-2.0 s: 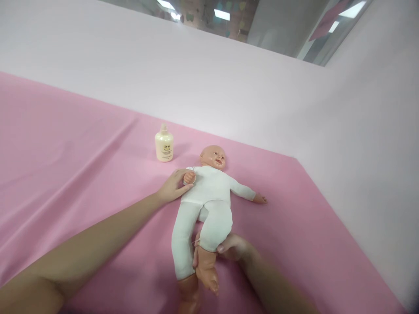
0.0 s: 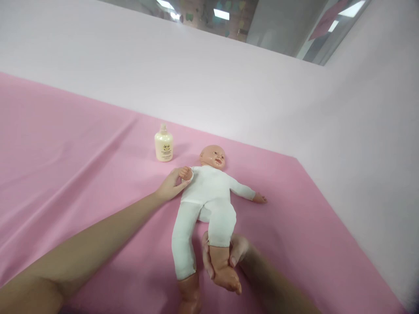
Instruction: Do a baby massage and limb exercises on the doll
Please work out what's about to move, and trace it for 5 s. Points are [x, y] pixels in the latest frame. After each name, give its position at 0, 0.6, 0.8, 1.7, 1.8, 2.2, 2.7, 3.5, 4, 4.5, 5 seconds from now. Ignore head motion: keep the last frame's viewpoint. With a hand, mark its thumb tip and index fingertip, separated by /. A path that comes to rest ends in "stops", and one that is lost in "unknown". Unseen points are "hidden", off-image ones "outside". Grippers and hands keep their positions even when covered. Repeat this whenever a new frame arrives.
left hand: [192, 178]/[188, 178] [193, 187]/[195, 176] [193, 185]/[193, 175] [193, 184]/[193, 174] [193, 183]/[193, 174] [193, 183]/[193, 174] [193, 183]/[194, 175] [193, 183]/[194, 175] [193, 183]/[194, 175] [193, 183]/[194, 175] [193, 191]/[197, 180]
right hand: [233, 267]/[206, 251] [226, 230]/[205, 226] [225, 234]/[204, 232] [222, 244]/[201, 241] [220, 246]/[200, 242] [217, 251]/[198, 245] [217, 252]/[197, 246] [217, 253]/[198, 246] [216, 254]/[197, 245] [218, 246]/[199, 240] [225, 211]/[209, 213]

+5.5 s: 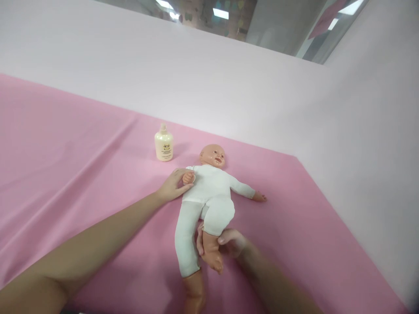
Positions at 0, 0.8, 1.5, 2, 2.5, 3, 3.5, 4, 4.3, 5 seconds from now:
right hand: [220, 241]/[199, 235] [220, 229]/[201, 227] [213, 238]/[197, 231] [212, 239]/[197, 231] [211, 240]/[196, 234] [212, 240]/[196, 233] [225, 219]/[207, 218] [215, 234]/[199, 227] [213, 238]/[198, 231] [211, 241]/[196, 233]

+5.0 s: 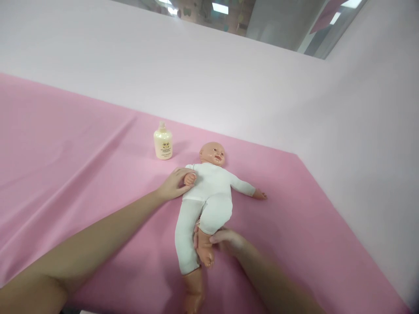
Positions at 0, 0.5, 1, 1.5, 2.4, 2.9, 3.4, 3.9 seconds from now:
right hand: [211, 239]/[196, 231] [210, 239]/[196, 232] [214, 231]/[198, 226] [221, 211]/[206, 212] [217, 248]/[201, 249] [229, 211]/[214, 219] [221, 228]/[202, 230] [222, 239]/[202, 242]

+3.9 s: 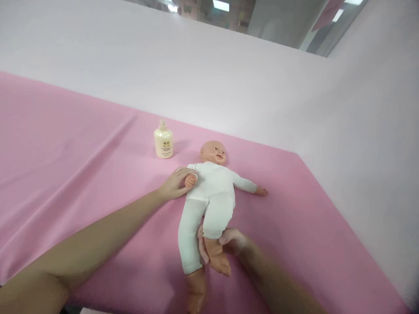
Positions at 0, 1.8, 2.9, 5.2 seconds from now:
left hand: [194, 185]/[197, 174] [185, 171]/[184, 161] [191, 175]/[191, 168] [193, 181]/[195, 171]

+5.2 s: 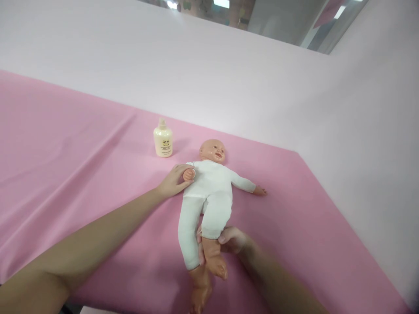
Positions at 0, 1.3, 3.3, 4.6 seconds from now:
left hand: [193, 179]/[195, 169] [193, 177]/[193, 168] [170, 168]/[159, 153] [173, 233]/[175, 248]
right hand: [218, 239]/[198, 246] [223, 241]/[202, 245] [225, 226]/[216, 233] [247, 177]/[253, 170]

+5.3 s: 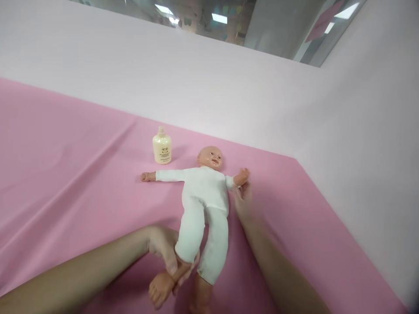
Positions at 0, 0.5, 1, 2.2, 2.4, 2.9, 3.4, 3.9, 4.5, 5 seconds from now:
left hand: [170, 274]/[188, 269] [154, 290]/[163, 299] [184, 200]/[187, 218] [172, 261]/[190, 262] [182, 230]/[194, 240] [186, 208]/[195, 221] [187, 217]/[197, 229] [166, 269]/[189, 272] [180, 217]/[191, 232] [179, 221]/[194, 235]
right hand: [233, 184]/[239, 177] [246, 180]/[249, 174] [223, 191]/[227, 180] [246, 181]/[252, 177] [240, 182]/[247, 175] [221, 194]/[219, 186] [225, 189]/[230, 179] [243, 181]/[250, 175] [227, 190]/[232, 180] [224, 192]/[226, 182]

